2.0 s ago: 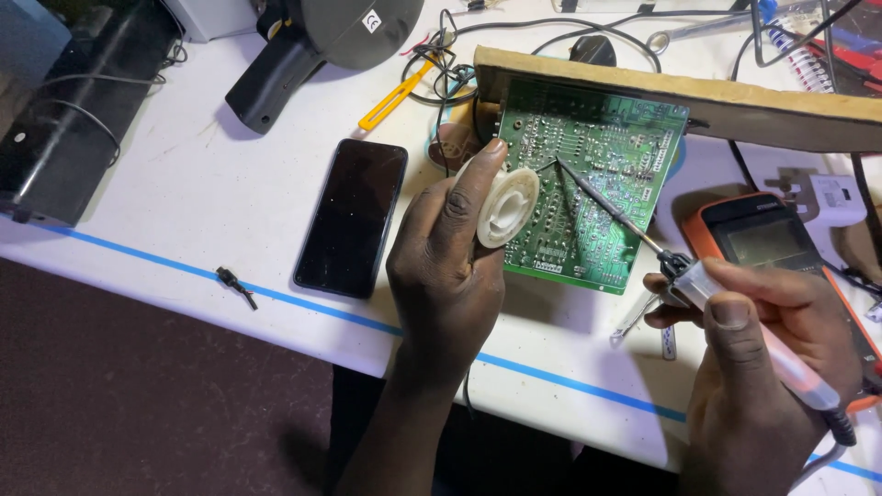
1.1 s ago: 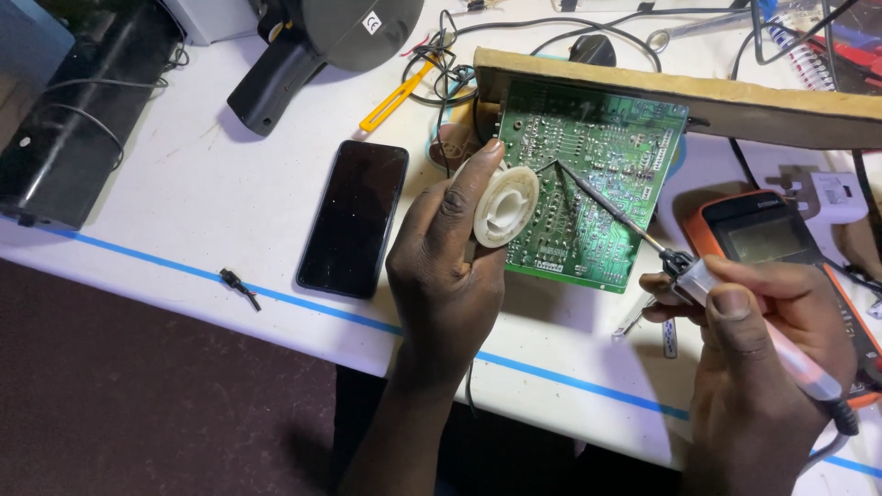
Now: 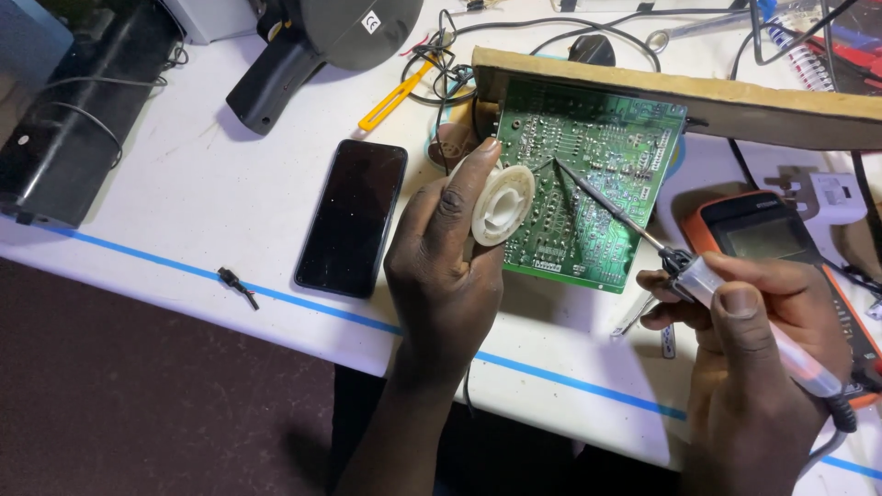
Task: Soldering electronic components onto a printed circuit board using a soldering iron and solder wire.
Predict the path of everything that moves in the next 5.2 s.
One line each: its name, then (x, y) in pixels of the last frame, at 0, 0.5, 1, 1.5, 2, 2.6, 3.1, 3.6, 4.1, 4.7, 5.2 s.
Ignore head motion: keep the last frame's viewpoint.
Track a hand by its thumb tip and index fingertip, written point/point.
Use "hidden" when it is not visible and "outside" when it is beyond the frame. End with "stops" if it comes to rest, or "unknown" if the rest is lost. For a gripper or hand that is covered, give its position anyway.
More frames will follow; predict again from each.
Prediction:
soldering iron with translucent handle: (700, 282) (690, 287) (684, 296) (664, 301) (664, 301) (666, 302) (670, 301) (684, 292) (688, 288) (707, 288) (689, 289)
right hand: (733, 291)/(717, 267) (709, 300)/(712, 279) (703, 316)/(719, 286) (664, 320)/(687, 301) (665, 320)/(688, 303) (675, 322)/(702, 296) (670, 319)/(694, 305) (674, 309)/(704, 296) (681, 315)/(712, 288) (715, 318)/(738, 284) (706, 309)/(719, 280)

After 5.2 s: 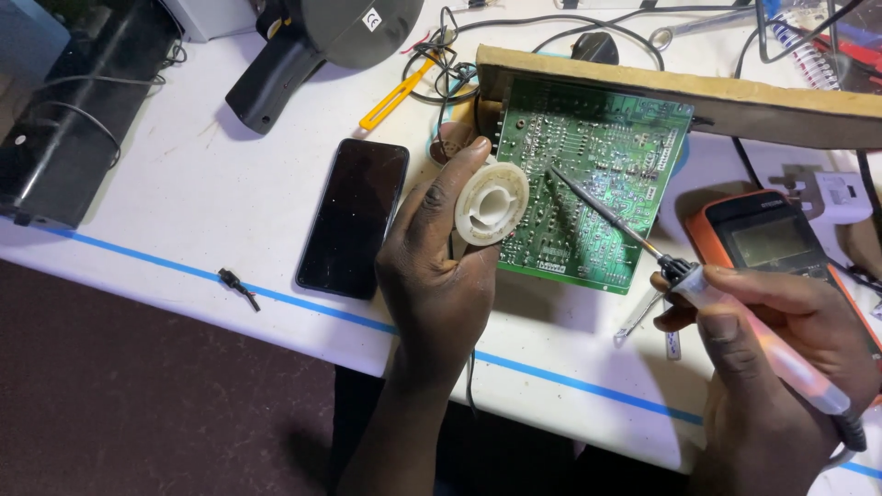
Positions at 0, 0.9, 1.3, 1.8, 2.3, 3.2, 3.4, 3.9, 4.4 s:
soldering iron with translucent handle: (696, 288) (704, 288) (709, 287) (690, 289) (687, 291) (676, 298) (676, 298) (677, 302) (681, 296)
right hand: (714, 308)/(726, 279) (724, 310)/(739, 280) (722, 311)/(742, 279) (704, 312)/(725, 283) (691, 310)/(718, 288) (674, 320)/(702, 298) (667, 320)/(703, 303) (662, 323)/(683, 314) (669, 317)/(701, 307)

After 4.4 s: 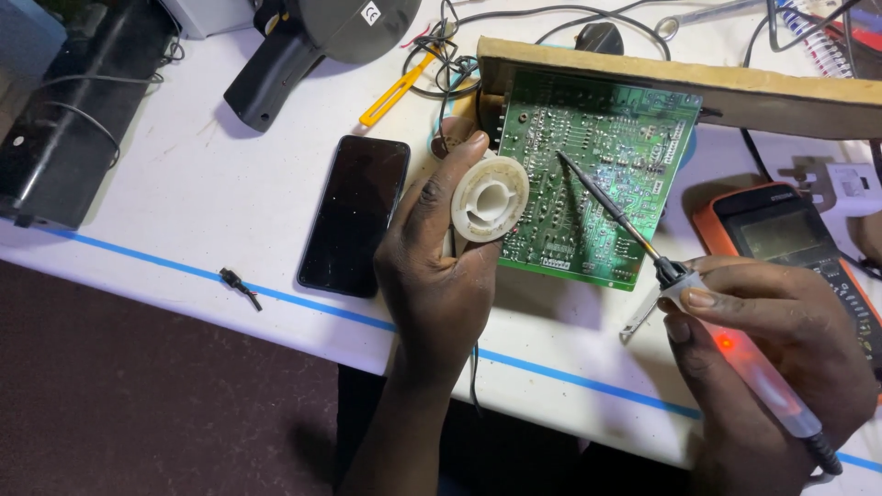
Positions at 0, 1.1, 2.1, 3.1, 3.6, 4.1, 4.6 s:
white spool of solder wire: (489, 198) (489, 200) (524, 202) (528, 198) stops
soldering iron with translucent handle: (686, 293) (723, 287) (739, 282) (725, 284) (711, 292) (708, 291) (703, 292)
left hand: (505, 195)/(480, 147) (498, 193)/(478, 145) (524, 192)/(515, 146) (518, 191)/(521, 142) stops
right hand: (674, 315)/(707, 304) (752, 310)/(764, 284) (783, 278)/(752, 270) (760, 292)/(752, 274) (721, 303)/(736, 295) (724, 305)/(735, 290) (715, 311)/(730, 299)

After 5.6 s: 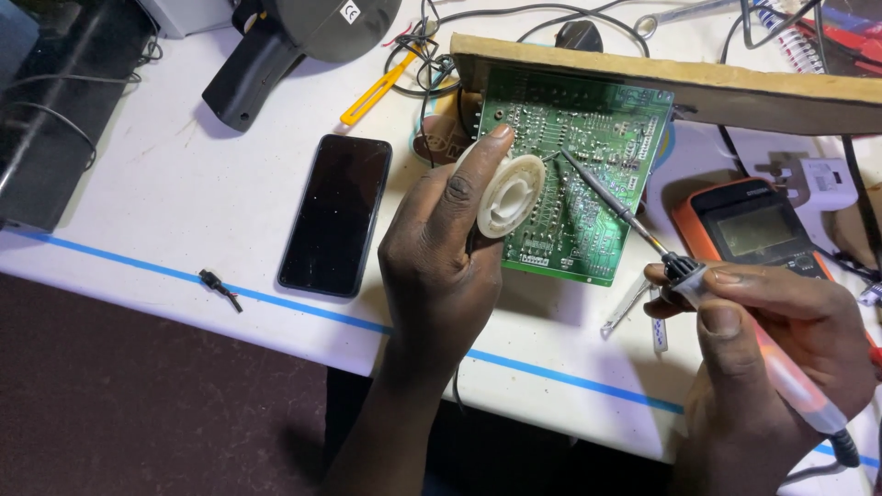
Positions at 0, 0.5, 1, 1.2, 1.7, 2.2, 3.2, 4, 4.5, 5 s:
white spool of solder wire: (510, 196) (511, 196) (518, 196) (519, 196) (426, 181) (433, 185) (439, 187) stops
soldering iron with translucent handle: (696, 288) (683, 290) (703, 281) (703, 279) (704, 281) (702, 283) (703, 286) (705, 279) (704, 282) (734, 292)
left hand: (496, 189)/(501, 138) (501, 189)/(502, 139) (491, 197)/(511, 137) (489, 194)/(512, 137) (465, 198)/(422, 127) (461, 204)/(426, 133) (469, 200)/(438, 135) stops
right hand: (715, 300)/(726, 287) (693, 305)/(709, 292) (726, 293)/(722, 272) (724, 292)/(721, 268) (725, 294)/(727, 276) (724, 296)/(730, 277) (724, 302)/(735, 282) (729, 292)/(722, 269) (736, 298)/(730, 273) (767, 308)/(760, 286)

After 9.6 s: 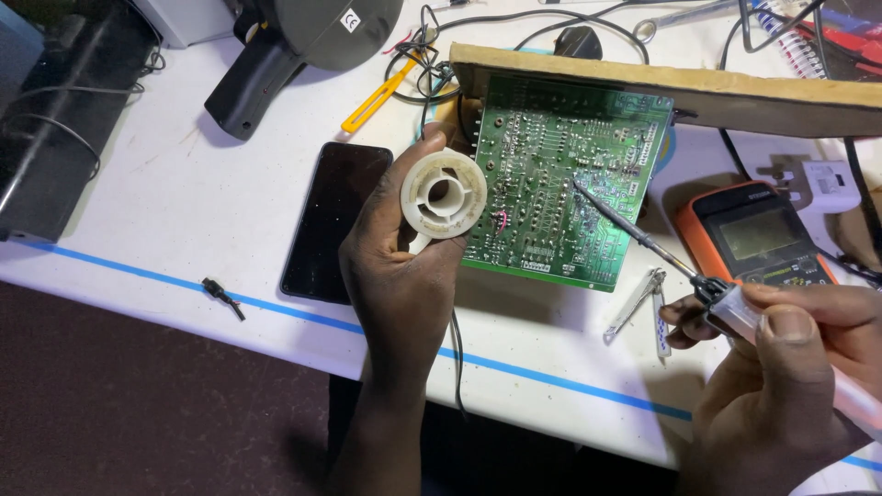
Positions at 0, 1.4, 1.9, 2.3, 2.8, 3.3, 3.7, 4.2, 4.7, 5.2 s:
soldering iron with translucent handle: (733, 311) (706, 320) (710, 318) (713, 320) (713, 320) (716, 321) (708, 319) (714, 307) (720, 298) (723, 297)
right hand: (783, 318)/(768, 301) (728, 327)/(742, 317) (740, 326)/(751, 313) (737, 330)/(754, 318) (737, 335)/(754, 318) (742, 330)/(759, 320) (728, 330)/(739, 319) (739, 318)/(750, 309) (763, 316)/(762, 295) (760, 309)/(758, 291)

